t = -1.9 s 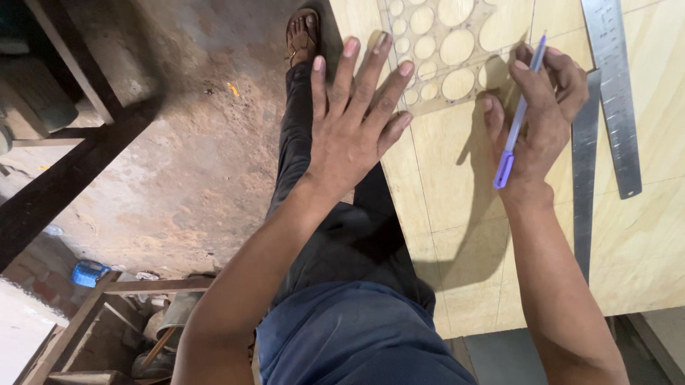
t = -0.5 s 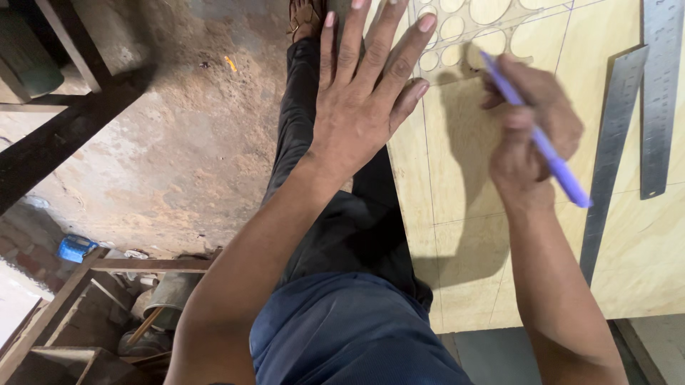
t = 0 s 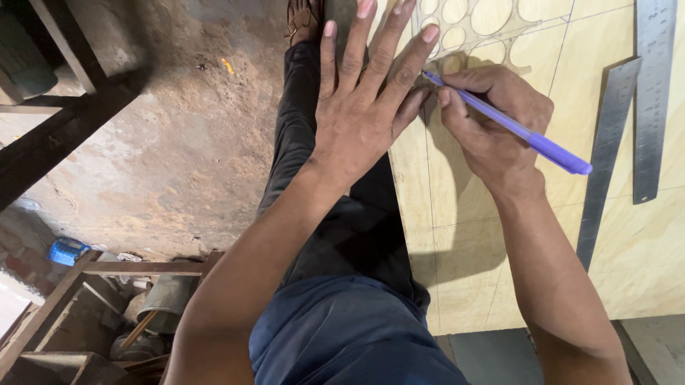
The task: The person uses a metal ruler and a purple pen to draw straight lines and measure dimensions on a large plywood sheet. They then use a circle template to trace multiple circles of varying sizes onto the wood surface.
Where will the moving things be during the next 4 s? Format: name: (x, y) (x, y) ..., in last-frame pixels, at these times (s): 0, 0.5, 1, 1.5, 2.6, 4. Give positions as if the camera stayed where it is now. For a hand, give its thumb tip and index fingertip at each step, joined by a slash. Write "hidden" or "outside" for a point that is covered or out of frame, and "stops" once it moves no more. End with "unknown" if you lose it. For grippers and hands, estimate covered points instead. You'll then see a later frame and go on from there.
purple pen: (507, 122) (507, 117) (530, 253) (491, 258) (513, 290) (509, 262)
clear plastic circle template: (476, 37) (482, 24) (487, 140) (470, 188) (466, 187) (471, 206)
left hand: (420, 93)/(432, 34) (418, 87)/(428, 37) (427, 211)/(440, 185) (431, 225)/(442, 208) (433, 228)/(443, 206) (432, 233)/(444, 221)
right hand: (444, 84)/(459, 81) (445, 84)/(460, 78) (521, 225)/(534, 216) (480, 232)/(491, 233) (503, 275)/(508, 244) (490, 240)/(516, 236)

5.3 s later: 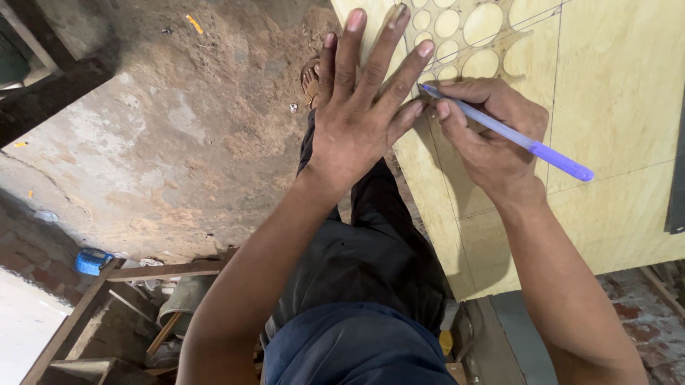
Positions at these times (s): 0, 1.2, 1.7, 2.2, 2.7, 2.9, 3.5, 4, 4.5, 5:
purple pen: (506, 132) (595, 212) (537, 239) (528, 240) (524, 213) (537, 225) (522, 229) (518, 225) (569, 240) (538, 239)
clear plastic circle template: (469, 41) (486, 83) (496, 161) (489, 162) (486, 127) (472, 125) (497, 139) (495, 155) (492, 169) (493, 193)
left hand: (424, 98)/(427, 50) (438, 149)/(446, 110) (457, 216)/(465, 197) (453, 212)/(458, 193) (438, 199)/(444, 175) (446, 215)/(447, 183) (453, 217)/(459, 194) (454, 211)/(461, 191) (455, 211)/(461, 191) (457, 219)/(462, 201)
right hand: (440, 98)/(448, 89) (580, 165)/(581, 149) (514, 214)/(536, 210) (507, 210)/(519, 211) (509, 194)/(521, 191) (486, 166)/(497, 151) (481, 225)/(478, 213) (471, 221)/(473, 215) (521, 223)/(522, 215) (513, 217)/(534, 212)

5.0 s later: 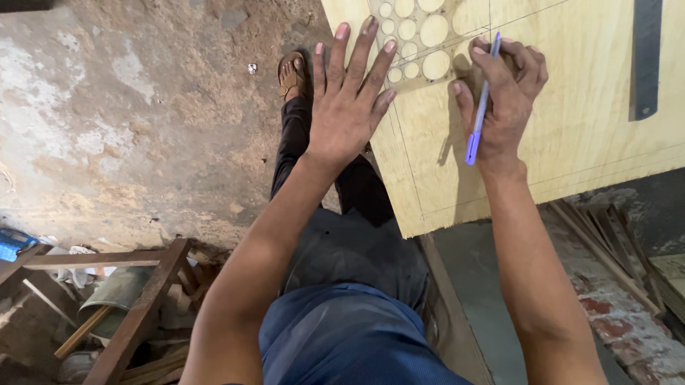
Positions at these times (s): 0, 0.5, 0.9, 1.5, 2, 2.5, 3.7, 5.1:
purple pen: (483, 99) (483, 101) (501, 123) (450, 106) (453, 106) (488, 235) (484, 239) (523, 267)
clear plastic circle template: (428, 34) (428, 43) (430, 48) (432, 46) (431, 41) (463, 145) (455, 174) (481, 163)
left hand: (392, 90)/(392, 44) (387, 90)/(387, 48) (388, 92)/(385, 49) (389, 91)/(387, 49) (387, 91)/(384, 48) (416, 204)/(425, 178) (419, 213)/(429, 192) (419, 233)/(435, 212)
right hand: (455, 77)/(475, 52) (455, 78)/(473, 52) (490, 105)/(481, 66) (403, 86)/(407, 76) (410, 85)/(415, 76) (470, 213)/(490, 201) (460, 216)/(479, 208) (511, 234)/(508, 220)

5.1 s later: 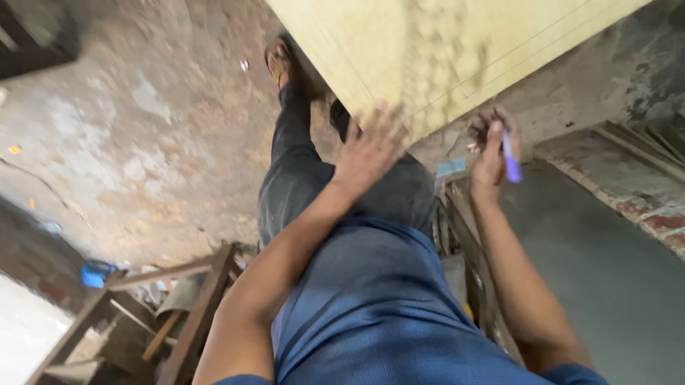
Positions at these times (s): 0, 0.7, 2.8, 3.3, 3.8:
purple pen: (508, 153) (436, 163) hidden hidden hidden
clear plastic circle template: (441, 59) (452, 93) hidden hidden hidden
left hand: (401, 153)/(408, 124) (262, 132)/(273, 116) outside outside outside
right hand: (492, 124)/(489, 114) (417, 131)/(419, 122) unknown

